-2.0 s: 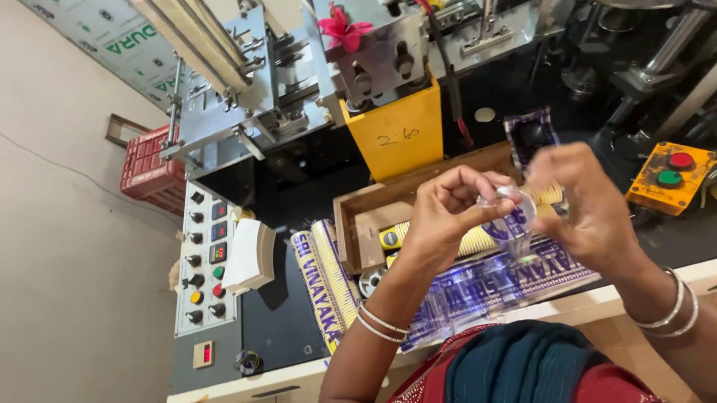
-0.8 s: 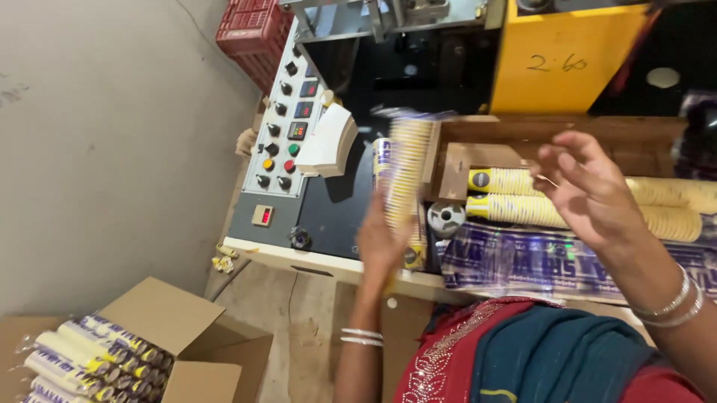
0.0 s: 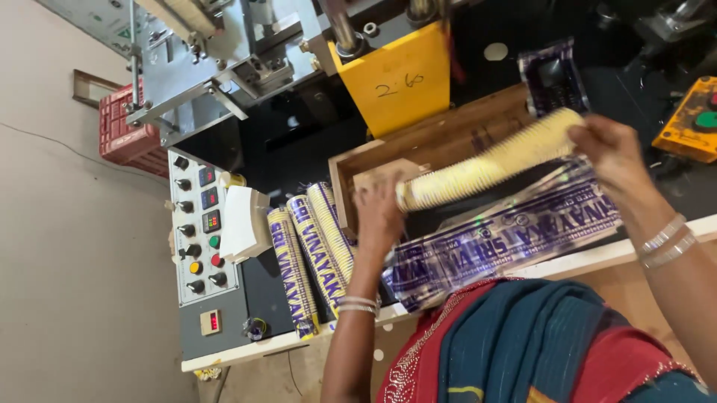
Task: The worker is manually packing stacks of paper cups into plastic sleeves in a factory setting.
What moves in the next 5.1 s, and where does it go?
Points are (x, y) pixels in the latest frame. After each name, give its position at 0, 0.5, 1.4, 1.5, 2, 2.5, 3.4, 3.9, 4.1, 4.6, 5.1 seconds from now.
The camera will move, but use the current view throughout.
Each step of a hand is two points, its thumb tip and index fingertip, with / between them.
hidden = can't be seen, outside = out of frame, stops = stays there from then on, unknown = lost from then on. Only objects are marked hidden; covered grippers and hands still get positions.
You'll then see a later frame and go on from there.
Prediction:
yellow paper cup stack: (493, 166) (426, 143) (414, 144) stops
long yellow paper cup stack: (481, 166) (490, 161) (497, 151) (497, 147) (505, 159) stops
purple printed plastic sleeve: hidden hidden hidden hidden (533, 216) (527, 217) (508, 234) (519, 231) (527, 235) (505, 224) (498, 225)
left hand: (394, 209)/(400, 172) (443, 153)/(447, 123) (683, 279)/(692, 264) outside (662, 232)/(645, 198) (529, 194)/(519, 186) (511, 203)/(503, 191) (510, 208)/(509, 198) (517, 208)/(512, 202) (496, 199)/(492, 199) (481, 209)/(483, 207)
right hand: (567, 133)/(564, 131) (503, 139)/(507, 119) (596, 128)/(606, 135) (595, 125)/(594, 126) (593, 209)/(592, 204) (557, 216)/(556, 200) (512, 218)/(531, 220) (532, 227)/(542, 221) (531, 210)/(536, 189) (509, 188)/(509, 178) (502, 186)/(497, 178)

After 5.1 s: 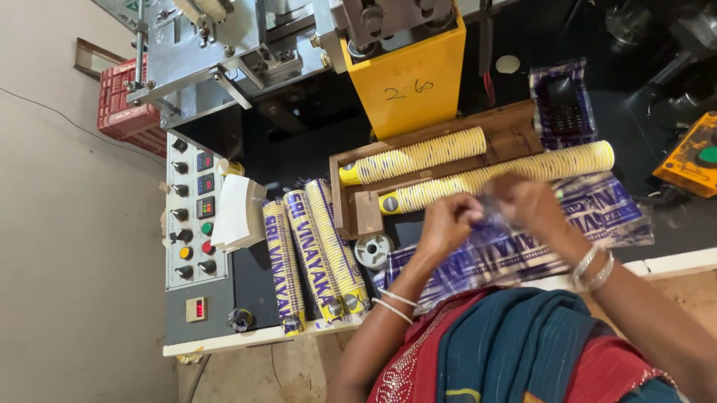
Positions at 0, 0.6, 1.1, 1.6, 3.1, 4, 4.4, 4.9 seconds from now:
yellow paper cup stack: (412, 157) (439, 158) (484, 221) (470, 233) (467, 234) (470, 232) (469, 235) (499, 227)
purple printed plastic sleeve: (488, 233) (439, 197) (426, 200) (411, 199) (410, 148) (406, 182) (419, 181) (498, 206)
left hand: (473, 215)/(476, 214) (392, 176)/(388, 181) (408, 147)/(400, 146) (404, 138)/(407, 131) (400, 117)/(395, 115) (413, 119)/(409, 122) (420, 131)/(419, 126) (498, 293)/(507, 282)
right hand: (496, 195)/(492, 187) (474, 174)/(487, 135) (476, 161)/(449, 174) (451, 173)/(421, 181) (450, 182)/(426, 187) (456, 181)/(429, 173) (446, 183)/(427, 177) (529, 254)/(525, 251)

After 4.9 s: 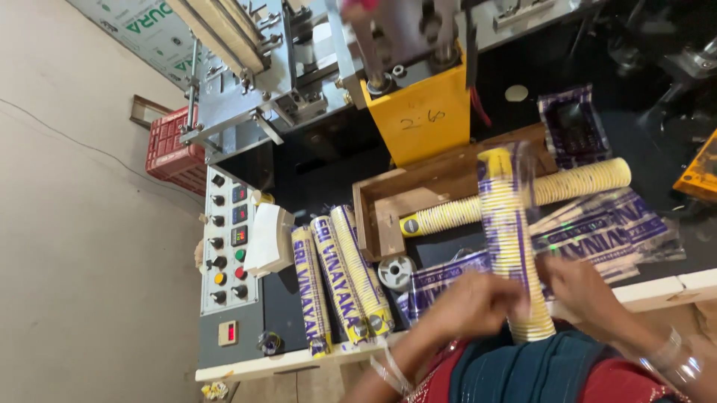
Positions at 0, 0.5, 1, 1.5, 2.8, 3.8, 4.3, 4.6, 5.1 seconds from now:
yellow paper cup stack: (511, 244) (547, 211) (572, 320) (539, 236) (579, 203) (556, 228) (534, 293) (469, 272) (340, 247)
purple printed plastic sleeve: (510, 224) (547, 211) (572, 307) (549, 221) (583, 196) (556, 228) (534, 288) (469, 272) (340, 247)
left hand: (512, 307)/(521, 296) (608, 251)/(598, 234) (505, 258)/(522, 233) (471, 176)/(478, 170) (588, 162)/(599, 162) (552, 221)/(535, 209) (512, 241)/(504, 228) (443, 271)/(414, 257) (367, 269)/(327, 251)
right hand: (547, 272)/(542, 270) (591, 267)/(573, 242) (635, 243)/(636, 260) (641, 214)/(632, 178) (669, 171)/(642, 165) (530, 262)/(543, 193) (540, 233)/(533, 222) (530, 229)/(530, 236) (525, 185)/(523, 177)

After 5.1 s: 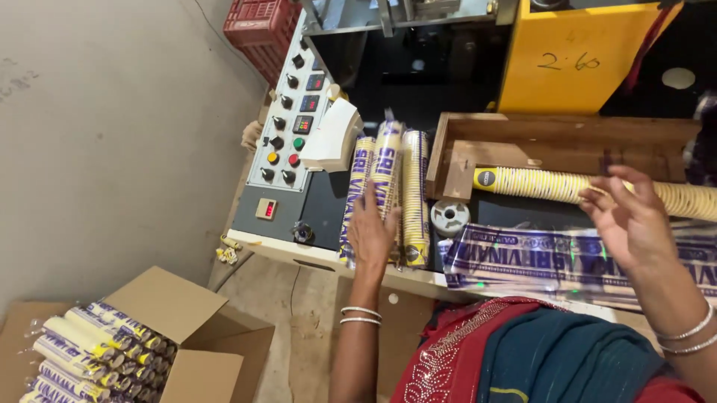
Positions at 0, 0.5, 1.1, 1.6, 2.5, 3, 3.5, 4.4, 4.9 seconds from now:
yellow paper cup stack: (385, 179) (351, 210) stops
long yellow paper cup stack: (583, 189) (597, 180) (550, 142) (497, 146) (515, 141) stops
short yellow paper cup stack: hidden hidden hidden (619, 149) (510, 183) stops
purple printed plastic sleeve: (385, 179) (351, 210) stops
left hand: (405, 211)/(370, 179) (468, 186)/(488, 156) (497, 151)/(512, 119) (531, 165)/(580, 149) (552, 215)/(587, 175) (469, 224)/(464, 183) (481, 217)/(485, 188) (515, 257)/(520, 239) (527, 284)/(552, 257)
right hand: (617, 179)/(617, 171) (706, 184)/outside (640, 157)/(679, 137) (586, 179)/(620, 146) outside unknown

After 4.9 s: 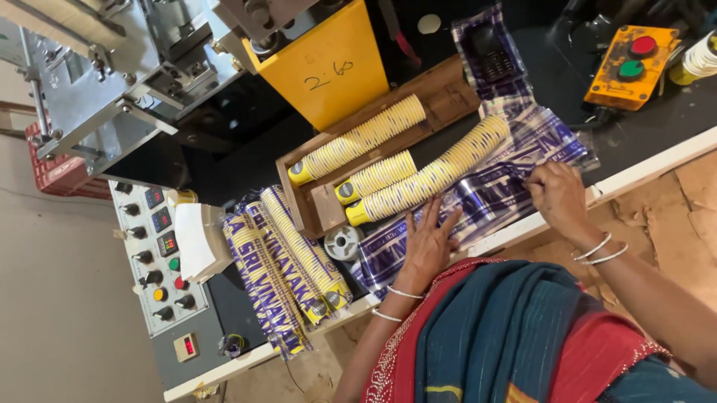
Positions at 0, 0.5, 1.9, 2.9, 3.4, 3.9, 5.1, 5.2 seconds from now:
long yellow paper cup stack: (357, 140) (357, 140) (357, 140) (357, 140) (357, 140) (357, 140) (434, 208) (428, 216)
purple printed plastic sleeve: (479, 204) (482, 200) (471, 224) (456, 236) (455, 238) (446, 234) (366, 219) (358, 221)
left hand: (455, 242)/(458, 209) (470, 239)/(473, 204) (469, 196)/(456, 168) (444, 218)/(437, 213) (446, 226)/(439, 223) (426, 212)/(429, 210) (318, 172)/(319, 165) (304, 162)/(302, 166)
right hand: (530, 185)/(533, 184) (530, 167)/(526, 157) (480, 216)/(489, 210) (460, 229)/(477, 222) (448, 212)/(440, 194) (443, 188)/(442, 184) (401, 158)/(381, 173) (396, 163)/(372, 181)

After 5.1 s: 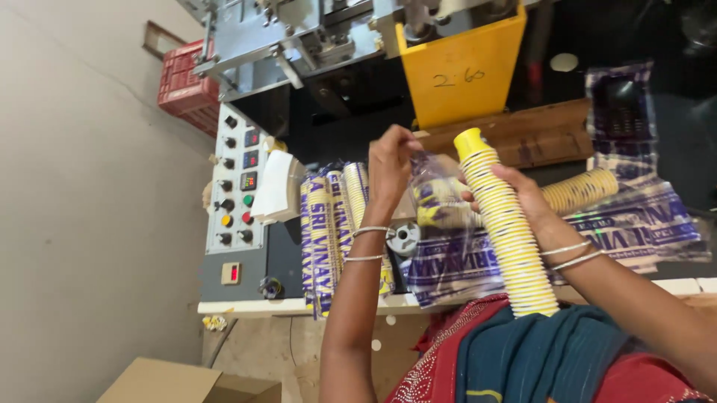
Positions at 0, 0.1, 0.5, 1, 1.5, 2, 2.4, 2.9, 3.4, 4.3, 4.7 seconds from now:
long yellow paper cup stack: (506, 222) (500, 226) (470, 241) (493, 246) (480, 225) (404, 105) (256, 59) (469, 167) (588, 332) outside outside
purple printed plastic sleeve: (439, 207) (433, 205) (422, 191) (443, 200) (489, 204) (431, 176) (281, 104) (466, 164) (572, 265) (672, 307) outside
left hand: (411, 151)/(416, 145) (405, 137)/(402, 140) (405, 146)/(403, 147) (466, 174)/(457, 170) (467, 228)/(468, 231) (323, 94)/(335, 104) (78, 19)/(125, 62) (455, 117)/(455, 118) (490, 215)/(519, 184) (569, 272)/(592, 259) (644, 222)/(651, 219)
right hand: (491, 167)/(464, 175) (487, 168)/(455, 177) (440, 192)/(426, 197) (466, 166)/(464, 169) (531, 270)/(529, 277) (486, 268)/(477, 234) (485, 278)/(470, 248) (467, 219)/(454, 162) (638, 193)/(610, 202) (661, 249)/(660, 225) outside

